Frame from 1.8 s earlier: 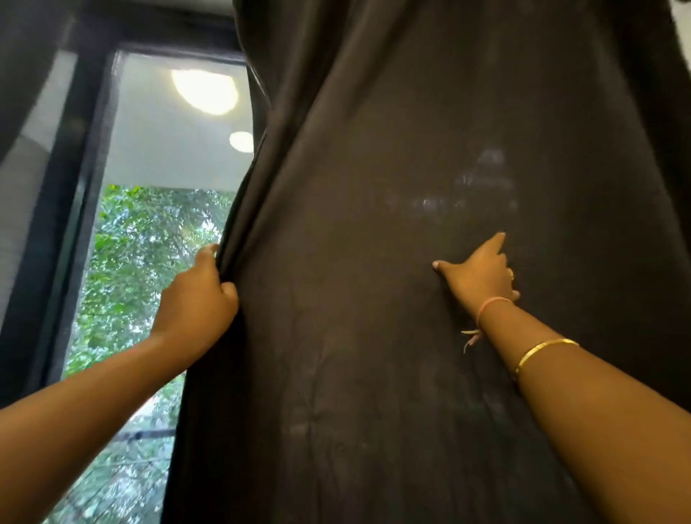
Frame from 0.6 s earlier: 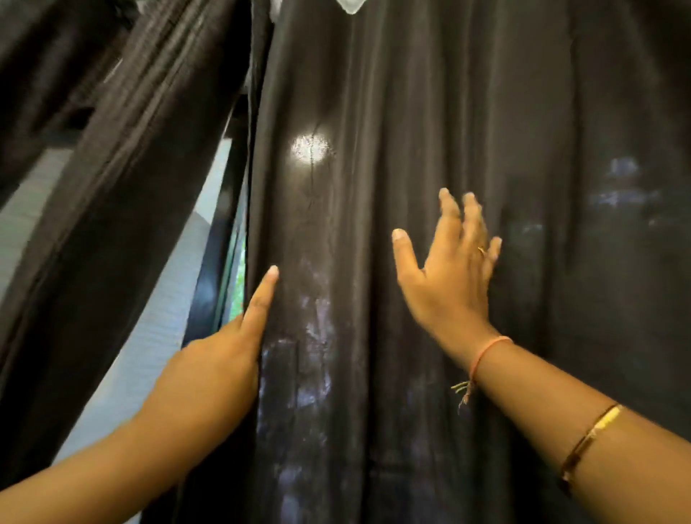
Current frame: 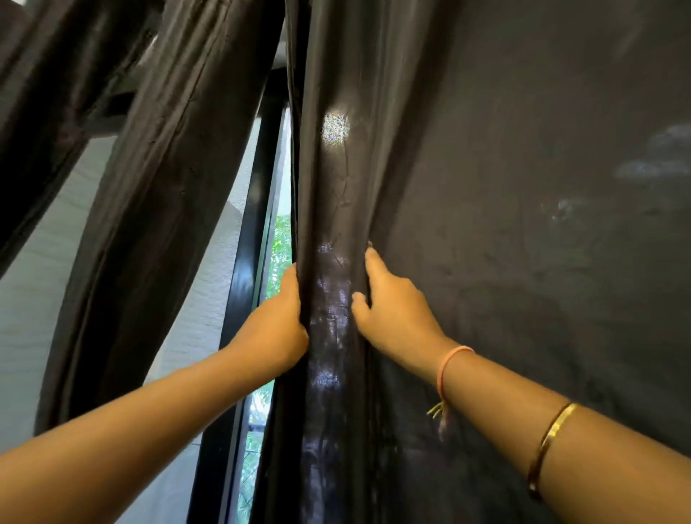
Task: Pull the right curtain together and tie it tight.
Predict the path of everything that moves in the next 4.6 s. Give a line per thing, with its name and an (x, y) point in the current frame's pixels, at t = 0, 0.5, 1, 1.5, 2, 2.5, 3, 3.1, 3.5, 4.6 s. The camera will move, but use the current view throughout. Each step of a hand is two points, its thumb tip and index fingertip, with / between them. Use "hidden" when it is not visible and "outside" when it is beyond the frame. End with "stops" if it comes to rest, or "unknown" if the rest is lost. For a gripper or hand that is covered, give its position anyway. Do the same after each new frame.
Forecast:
dark brown curtain: (453, 248) (440, 274) (464, 321) (480, 337) (489, 332) (524, 307) (554, 193) (558, 193) (540, 186) (395, 282)
left hand: (303, 316)/(300, 254) (290, 320)/(298, 273) (330, 376)/(340, 323) (342, 400)/(354, 315) (368, 400)/(365, 349) (347, 349)/(323, 277) (400, 296)/(389, 256) (407, 290)/(394, 262) (384, 289)/(321, 214) (322, 236)/(318, 222)
right hand: (354, 289)/(366, 236) (290, 308)/(304, 243) (324, 370)/(336, 275) (338, 383)/(345, 284) (340, 377)/(341, 286) (470, 227)/(480, 180) outside outside (675, 207)/outside (315, 227)/(325, 213)

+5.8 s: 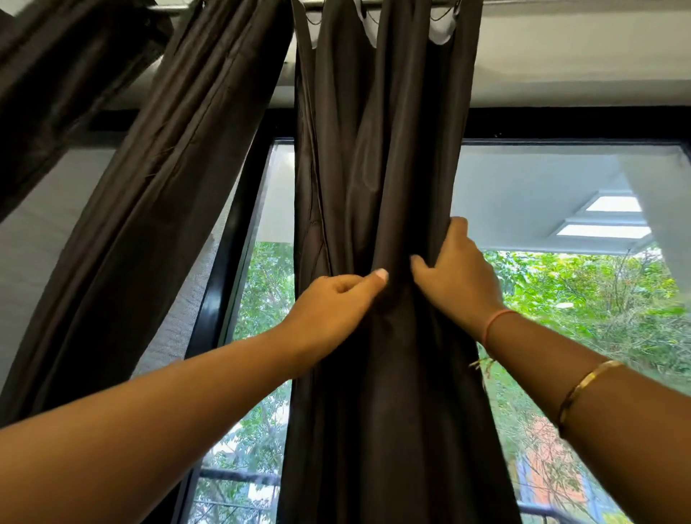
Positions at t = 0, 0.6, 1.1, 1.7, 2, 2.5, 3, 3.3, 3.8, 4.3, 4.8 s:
dark brown curtain: (389, 292) (371, 285) (373, 317) (387, 316) (398, 282) (404, 353) (402, 318) (401, 308) (389, 380) (401, 379) (412, 326)
left hand: (387, 272)/(395, 295) (327, 291)/(293, 282) (307, 307)/(317, 273) (314, 282)/(313, 266) (320, 305)/(319, 279) (338, 321)/(324, 284) (321, 315)/(327, 247) (322, 283)/(306, 263) (327, 299)/(315, 290) (327, 318)/(333, 294) (326, 324)/(319, 241)
right hand: (418, 253)/(442, 232) (399, 266)/(374, 210) (363, 268)/(397, 197) (354, 270)/(358, 269) (312, 304)/(314, 298) (305, 294)/(317, 306) (435, 235)/(458, 190) (415, 254)/(426, 263) (319, 318)/(330, 321) (344, 339)/(328, 325) (470, 269)/(519, 226)

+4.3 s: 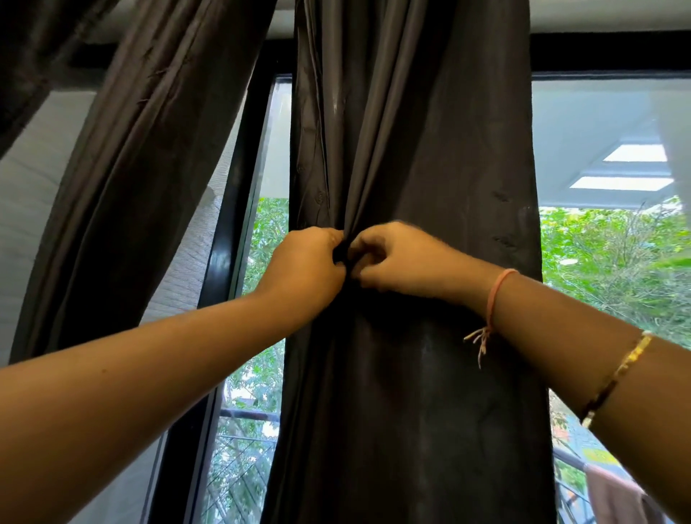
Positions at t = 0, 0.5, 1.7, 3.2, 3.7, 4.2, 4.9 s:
dark brown curtain: (416, 313) (428, 263) (367, 295) (371, 420) (370, 425) (370, 415) (371, 426)
left hand: (342, 256)/(347, 233) (341, 261)/(334, 174) (363, 258)/(343, 262) (396, 441)/(394, 405) (365, 448)/(350, 362) (390, 442)/(378, 431) (368, 453)/(378, 443)
right hand: (360, 275)/(343, 262) (489, 206)/(545, 159) (366, 255)/(377, 262) (385, 419)/(378, 444) (388, 427)/(387, 465) (388, 454)/(369, 485) (378, 477)/(359, 501)

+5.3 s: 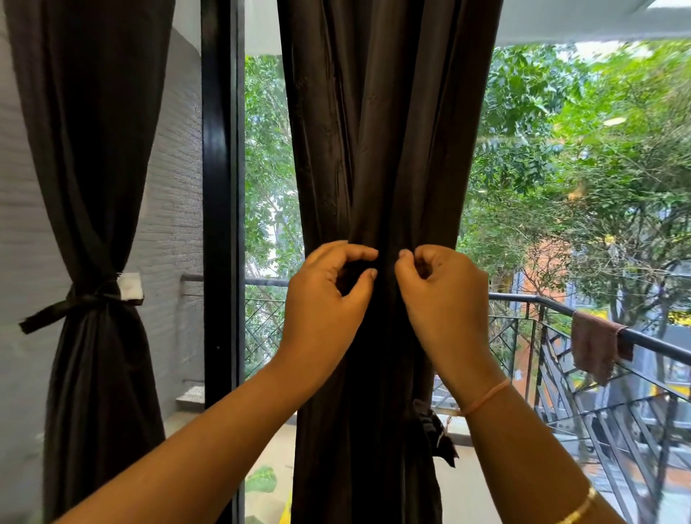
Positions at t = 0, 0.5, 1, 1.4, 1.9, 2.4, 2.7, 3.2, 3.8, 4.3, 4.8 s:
dark brown curtain: (387, 254) (377, 241) (376, 245) (373, 248) (372, 263) (363, 263) (359, 263) (343, 265) (348, 262) (351, 290) (352, 289)
left hand: (373, 268)/(378, 244) (373, 276)/(377, 250) (372, 277)/(376, 254) (355, 269)/(370, 250) (367, 272)/(340, 244) (357, 280)/(343, 248) (352, 284)/(340, 264) (334, 285)/(317, 240) (347, 291)/(332, 253) (342, 314)/(339, 285) (343, 314)/(339, 314)
right hand: (405, 248)/(417, 286) (381, 267)/(370, 273) (376, 262)/(367, 287) (376, 260)/(395, 293) (384, 267)/(393, 290) (366, 272)/(360, 286) (365, 269)/(372, 294) (352, 275)/(369, 300) (348, 276)/(349, 300) (355, 319)/(347, 296) (350, 311)/(346, 320)

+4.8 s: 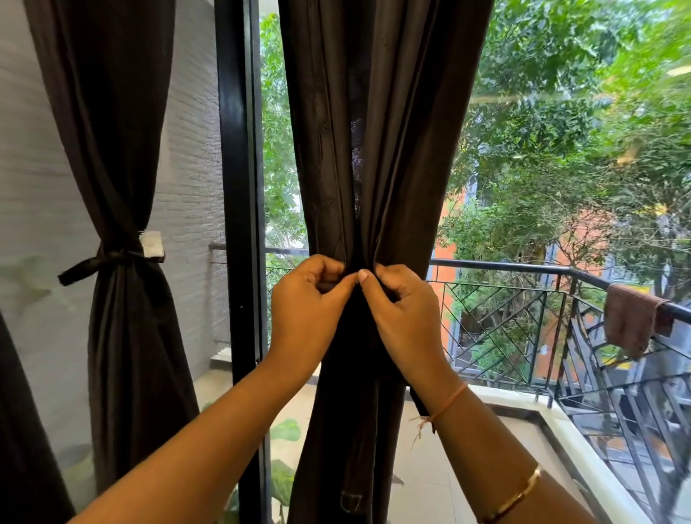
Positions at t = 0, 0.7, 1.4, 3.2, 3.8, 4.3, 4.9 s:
dark brown curtain: (365, 248) (359, 248) (360, 255) (379, 256) (374, 260) (357, 257) (358, 271)
dark fabric curtain tie: (369, 405) (369, 405) (369, 405) (394, 342) (396, 315) (352, 334) (341, 346)
left hand: (355, 273)/(351, 272) (347, 281)/(352, 274) (349, 281)/(338, 277) (360, 281)/(375, 254) (362, 279)/(350, 249) (365, 282)/(336, 313) (349, 314)/(360, 333)
right hand: (363, 271)/(359, 279) (354, 280)/(352, 287) (369, 299)/(355, 281) (369, 326)/(361, 325) (401, 309)/(410, 323) (357, 316)/(347, 313) (354, 316)/(362, 343)

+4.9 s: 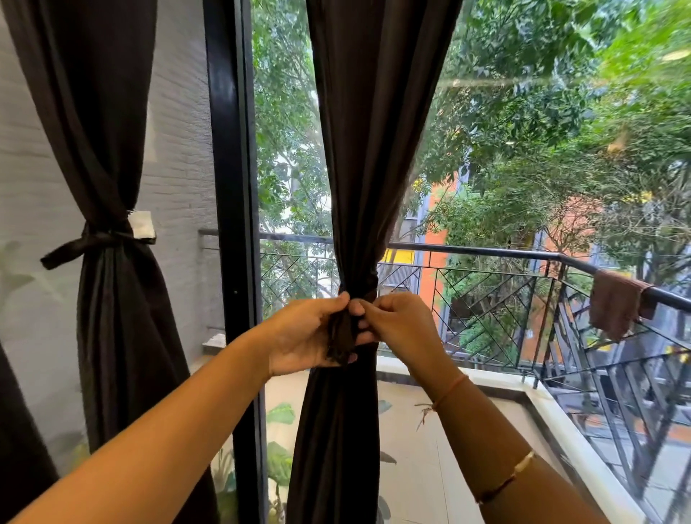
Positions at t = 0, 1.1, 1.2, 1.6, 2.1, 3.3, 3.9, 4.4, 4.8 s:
dark brown curtain: (358, 254) (370, 247) (367, 245) (358, 252) (357, 249) (376, 252) (387, 249) (381, 253) (385, 245)
dark fabric curtain tie: (343, 330) (371, 291) (366, 291) (362, 296) (352, 296) (371, 295) (380, 297) (366, 311) (367, 323)
left hand: (349, 298)/(361, 316) (370, 300)/(371, 279) (367, 292)/(363, 276) (360, 312)/(350, 319) (354, 305)/(348, 288) (378, 310)/(356, 274) (368, 288)/(365, 277) (328, 302)/(338, 286) (337, 330)/(357, 308)
right hand: (354, 300)/(363, 327) (380, 288)/(373, 286) (374, 295)/(369, 294) (361, 321)/(359, 317) (368, 286)/(353, 287) (398, 275)/(392, 280) (388, 280)/(398, 287) (393, 300)/(406, 316) (399, 310)/(407, 329)

